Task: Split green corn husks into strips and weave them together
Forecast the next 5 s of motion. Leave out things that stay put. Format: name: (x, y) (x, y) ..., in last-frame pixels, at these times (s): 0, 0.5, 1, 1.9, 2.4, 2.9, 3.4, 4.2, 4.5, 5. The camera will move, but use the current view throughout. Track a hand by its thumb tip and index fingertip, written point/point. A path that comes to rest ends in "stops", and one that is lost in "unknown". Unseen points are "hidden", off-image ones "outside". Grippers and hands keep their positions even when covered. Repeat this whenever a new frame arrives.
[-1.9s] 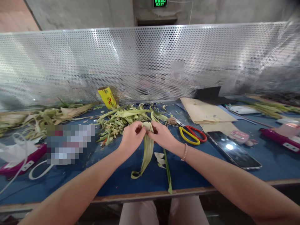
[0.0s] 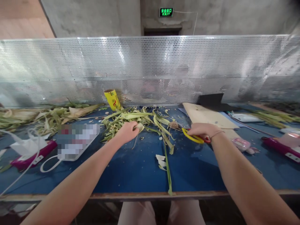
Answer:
pale green corn husk: (140, 128) (138, 126) (140, 127) (143, 132) (143, 132) (143, 133) (139, 127) (142, 129) stops
scissors with red and yellow handles: (185, 132) (179, 125) (171, 129) (170, 132) (171, 132) (171, 132) (172, 131) (171, 133) stops
left hand: (137, 128)/(136, 132) (137, 124)/(136, 129) (137, 126)/(137, 128) (140, 127)/(140, 129) (140, 128)/(140, 129) (139, 128)/(139, 129) (135, 124)/(135, 124) (138, 126)/(137, 127) stops

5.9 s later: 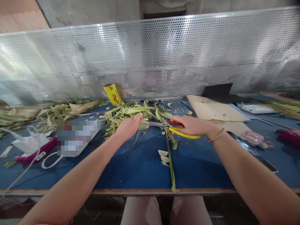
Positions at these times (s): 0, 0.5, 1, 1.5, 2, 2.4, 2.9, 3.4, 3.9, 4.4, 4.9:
pale green corn husk: (144, 125) (144, 125) (139, 118) (141, 120) (143, 122) (145, 125) (143, 126) (140, 117) (150, 137) (151, 140) (153, 134)
scissors with red and yellow handles: (174, 128) (174, 127) (178, 124) (177, 126) (175, 128) (175, 129) (174, 129) (184, 121) (189, 126) stops
left hand: (139, 121)/(139, 121) (139, 121)/(139, 122) (136, 117)/(135, 116) (137, 119)/(137, 119) (140, 121)/(140, 122) (142, 123)/(142, 125) (141, 122)/(142, 126) (139, 117)/(140, 116) (154, 125)/(153, 121) (152, 122)/(151, 125) (148, 120)/(148, 124)
right hand: (172, 129)/(173, 128) (173, 128)/(172, 128) (175, 127)/(178, 124) (175, 131)/(175, 127) (173, 131)/(174, 128) (173, 131)/(175, 130) (172, 130)/(175, 131) (182, 120)/(187, 121) (152, 125)/(154, 127) (156, 123)/(157, 127) (149, 129)/(152, 130)

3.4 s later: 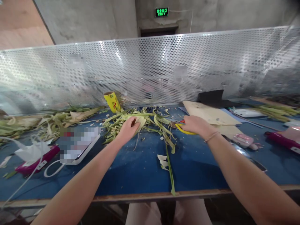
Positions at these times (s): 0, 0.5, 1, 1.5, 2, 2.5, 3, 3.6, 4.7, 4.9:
pale green corn husk: (140, 123) (150, 142) (151, 145) (152, 139) (155, 134) (157, 141) (162, 143) (159, 130) (161, 145) (161, 146)
scissors with red and yellow handles: (181, 126) (186, 131) stops
left hand: (139, 123)/(140, 122) (154, 130)/(153, 127) (151, 128)/(150, 130) (147, 126)/(147, 130) (149, 127)/(148, 127) (149, 129)/(149, 130) (153, 130)/(152, 132) (144, 123)/(144, 125) (150, 128)/(150, 136) (151, 130)/(149, 141)
right hand: (179, 125)/(184, 126) (151, 131)/(154, 132) (155, 129)/(156, 132) (148, 135)/(152, 135) (155, 125)/(157, 133) (154, 129)/(154, 132) (153, 129)/(157, 136) (163, 120)/(163, 126) (153, 130)/(156, 136) (152, 133)/(153, 138)

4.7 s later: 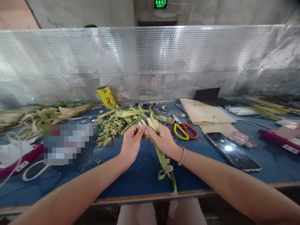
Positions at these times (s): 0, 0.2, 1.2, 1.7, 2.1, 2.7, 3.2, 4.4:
pale green corn husk: (157, 144) (157, 145) (157, 130) (149, 128) (149, 129) (149, 127) (144, 124) (144, 127)
left hand: (146, 126)/(145, 134) (147, 128)/(144, 139) (143, 123)/(144, 131) (149, 128)/(148, 133) (150, 128)/(150, 131) (149, 127)/(148, 131) (147, 127)/(148, 128) (143, 125)/(144, 126)
right hand: (148, 128)/(152, 135) (148, 131)/(148, 137) (160, 116)/(157, 123) (149, 126)/(149, 128) (150, 126)/(149, 127) (149, 128)/(152, 131) (148, 129)/(147, 127) (150, 125)/(151, 125)

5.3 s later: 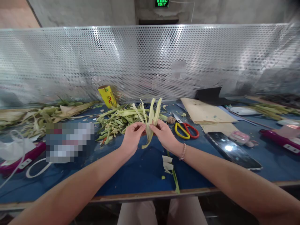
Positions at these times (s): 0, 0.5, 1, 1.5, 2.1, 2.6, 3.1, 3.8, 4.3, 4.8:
pale green corn husk: (149, 125) (147, 123) (148, 128) (150, 125) (151, 129) (152, 126) (152, 126) (152, 123) (155, 124) (157, 122)
left hand: (148, 124)/(147, 126) (148, 126)/(148, 130) (147, 125)/(145, 130) (150, 128)/(149, 129) (149, 128)/(147, 135) (147, 125)/(146, 132) (149, 123)/(150, 133) (153, 130)/(152, 137) (152, 130)/(157, 137) (155, 134)/(155, 140)
right hand: (149, 126)/(149, 125) (148, 128)/(148, 128) (149, 125)/(150, 129) (147, 127)/(150, 130) (148, 128)/(151, 135) (149, 126)/(152, 133) (151, 124)/(153, 130) stops

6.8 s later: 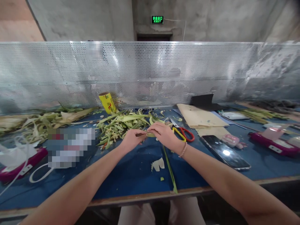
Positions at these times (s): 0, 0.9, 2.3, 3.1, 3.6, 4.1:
pale green corn husk: (149, 134) (156, 141) (152, 126) stops
short piece of twine: hidden (153, 134) (148, 136) (146, 136) (148, 134) (149, 134)
left hand: (147, 136)/(149, 137) (150, 139)/(150, 139) (146, 129)/(145, 130) (147, 131)/(145, 135) (150, 133)/(147, 134) (150, 135)/(150, 134)
right hand: (151, 129)/(147, 131) (157, 134)/(156, 135) (150, 133)/(148, 133) (148, 133)/(147, 134) (149, 133)/(149, 136) (150, 132)/(151, 135)

